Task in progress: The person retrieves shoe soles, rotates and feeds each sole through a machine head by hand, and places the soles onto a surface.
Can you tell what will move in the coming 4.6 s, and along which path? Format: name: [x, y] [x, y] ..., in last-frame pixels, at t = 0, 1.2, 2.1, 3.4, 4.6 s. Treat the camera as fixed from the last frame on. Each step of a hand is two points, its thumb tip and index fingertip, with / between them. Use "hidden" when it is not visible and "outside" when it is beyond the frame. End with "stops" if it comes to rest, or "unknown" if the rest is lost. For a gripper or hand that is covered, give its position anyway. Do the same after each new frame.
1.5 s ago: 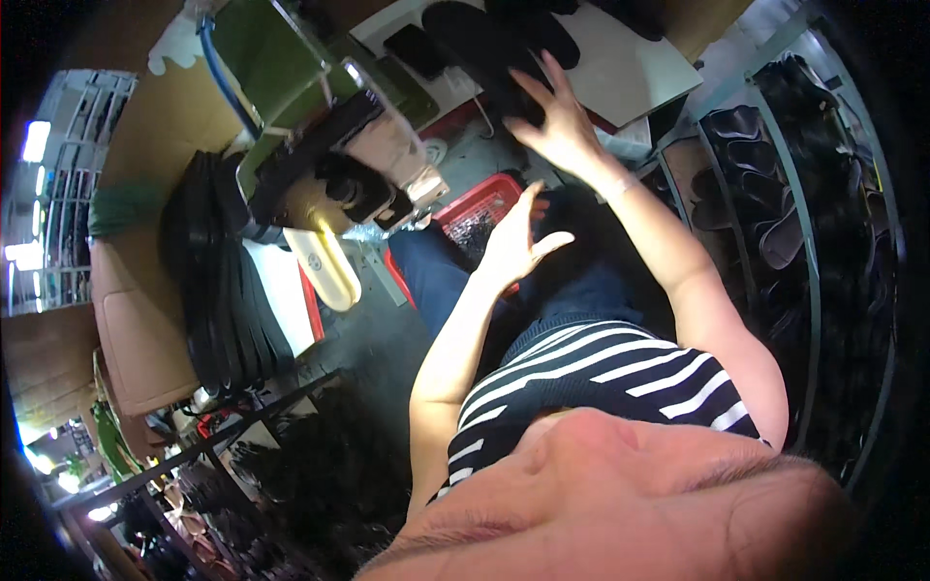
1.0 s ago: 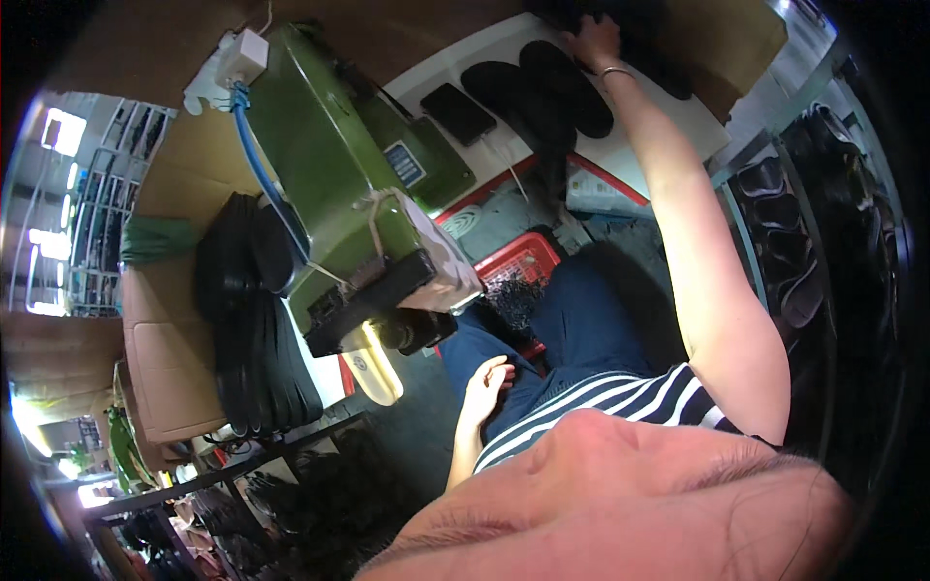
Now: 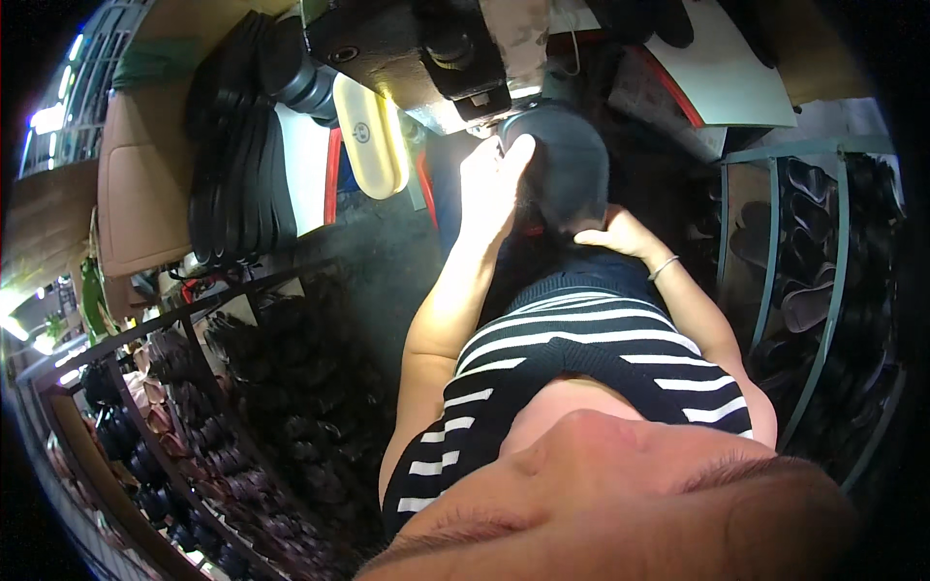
black shoe sole: [559, 168] [472, 196] [587, 148] [527, 186] outside
left hand: [529, 147]/[520, 163] [409, 243]/[414, 227] [502, 153]/[483, 135] [545, 244]/[537, 236] [504, 188]/[517, 189]
right hand: [583, 240]/[580, 224] [521, 151]/[517, 119] [679, 121]/[676, 104] [493, 156]/[508, 105] outside

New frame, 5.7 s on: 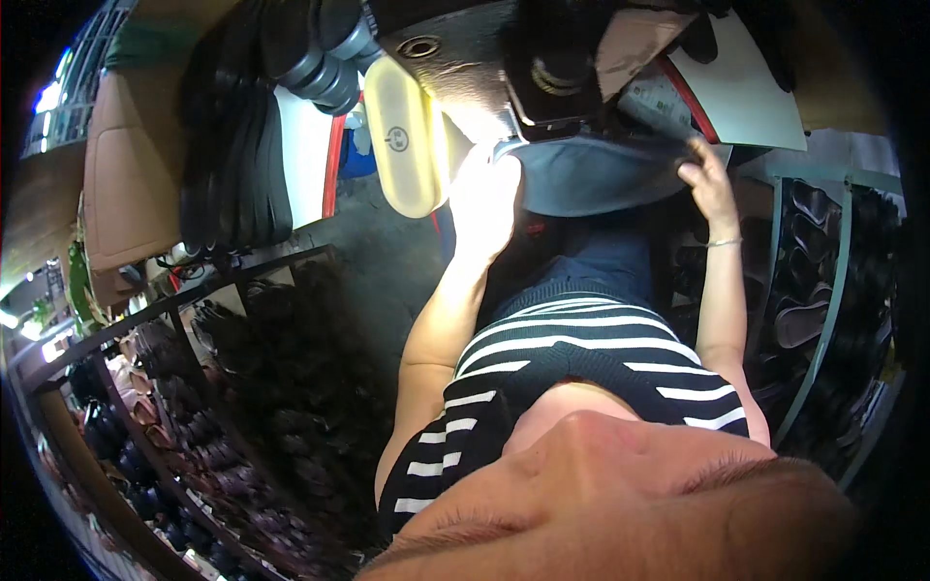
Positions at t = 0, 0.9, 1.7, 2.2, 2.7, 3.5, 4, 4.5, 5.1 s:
black shoe sole: [596, 174] [491, 197] [600, 159] [532, 184] [496, 215] [697, 31] [698, 10] stops
black shoe sole: hidden hidden hidden hidden hidden hidden outside [737, 17] [575, 176]
left hand: [509, 162]/[490, 139] [432, 237]/[436, 211] [520, 161]/[491, 129] [424, 212]/[422, 191] [463, 280]/[466, 264] [629, 222]/[620, 171] [511, 233]/[508, 224] [527, 221]/[525, 210] [561, 154]/[556, 151]
right hand: [679, 168]/[678, 145] [528, 167]/[536, 134] [699, 163]/[695, 148] [640, 146]/[643, 126] [549, 152]/[558, 132] [692, 79]/[712, 48] outside [767, 73]/[773, 50] [581, 251]/[576, 234]

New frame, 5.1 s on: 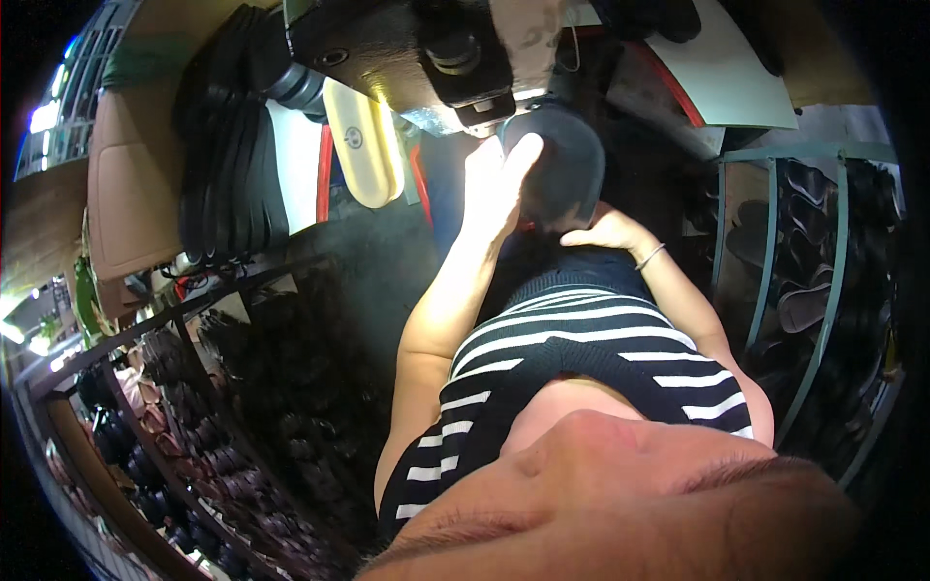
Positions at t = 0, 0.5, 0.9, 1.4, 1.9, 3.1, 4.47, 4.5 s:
black shoe sole: [555, 167] [570, 168] [544, 178] [490, 189] [543, 184] [482, 202] outside outside
left hand: [534, 144]/[531, 143] [483, 168]/[475, 156] [443, 214]/[451, 199] [473, 240]/[470, 221] [508, 152]/[490, 139] [433, 254]/[425, 237] [504, 198]/[513, 193] [505, 198]/[513, 193]
right hand: [570, 241]/[564, 225] [651, 162]/[648, 135] [637, 97]/[624, 68] [501, 157]/[501, 119] [603, 220]/[598, 203] [501, 151]/[510, 126] [743, 49]/[768, 50] [740, 43]/[760, 47]

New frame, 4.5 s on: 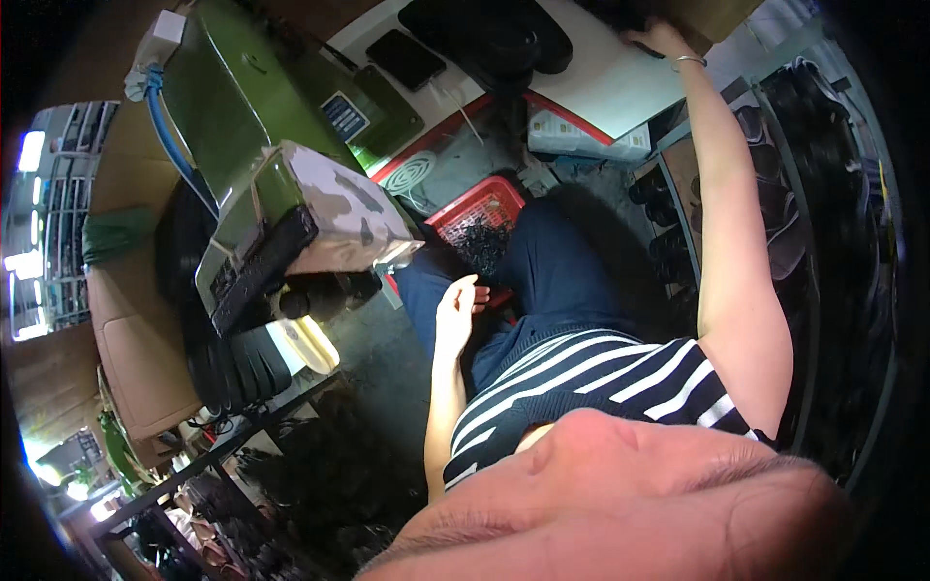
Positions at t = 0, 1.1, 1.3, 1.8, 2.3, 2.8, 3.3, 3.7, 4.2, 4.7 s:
black shoe sole: [628, 17] [488, 270] [495, 240] [425, 302] [452, 290] [499, 245] [448, 289] [438, 306] [474, 270] [593, 35]
left hand: [460, 292]/[467, 283] [417, 277]/[392, 264] [414, 287]/[412, 279] [340, 345]/[342, 322] [452, 279]/[437, 252] [423, 274]/[394, 257] [379, 337]/[378, 319] [423, 368]/[426, 350] [505, 311]/[497, 304] [504, 293]/[497, 275]
right hand: [609, 32]/[628, 22] [563, 250]/[555, 230] [566, 153]/[553, 132] [467, 235]/[453, 207] [430, 262]/[414, 227] [581, 210]/[573, 196] [518, 196]/[508, 176] [442, 241]/[443, 214] [447, 247]/[452, 217] [608, 52]/[610, 33]

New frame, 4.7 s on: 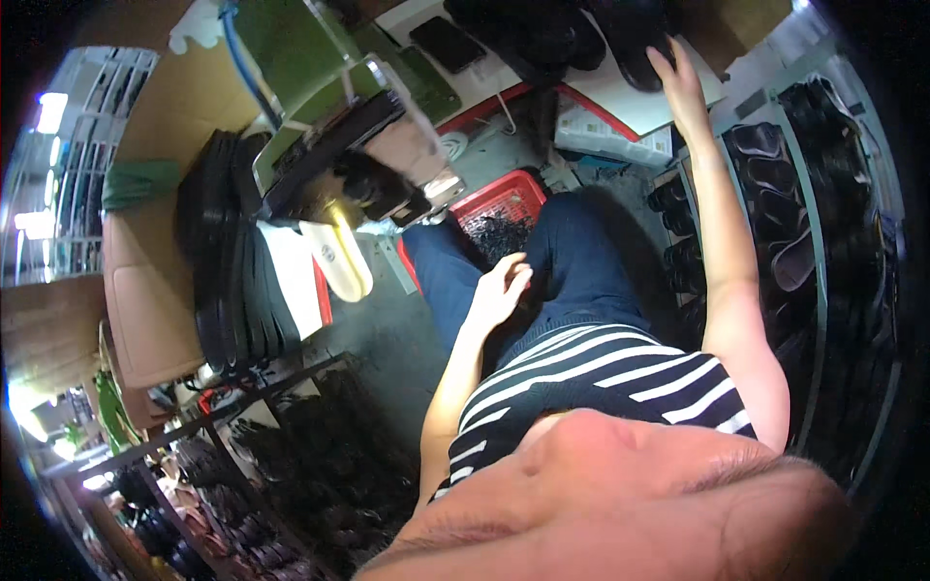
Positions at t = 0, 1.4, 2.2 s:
left hand: [526, 274]/[521, 256] [488, 223]/[488, 216] [438, 271]/[441, 260]
right hand: [647, 53]/[651, 37] [566, 266]/[564, 238] [586, 141]/[572, 123]

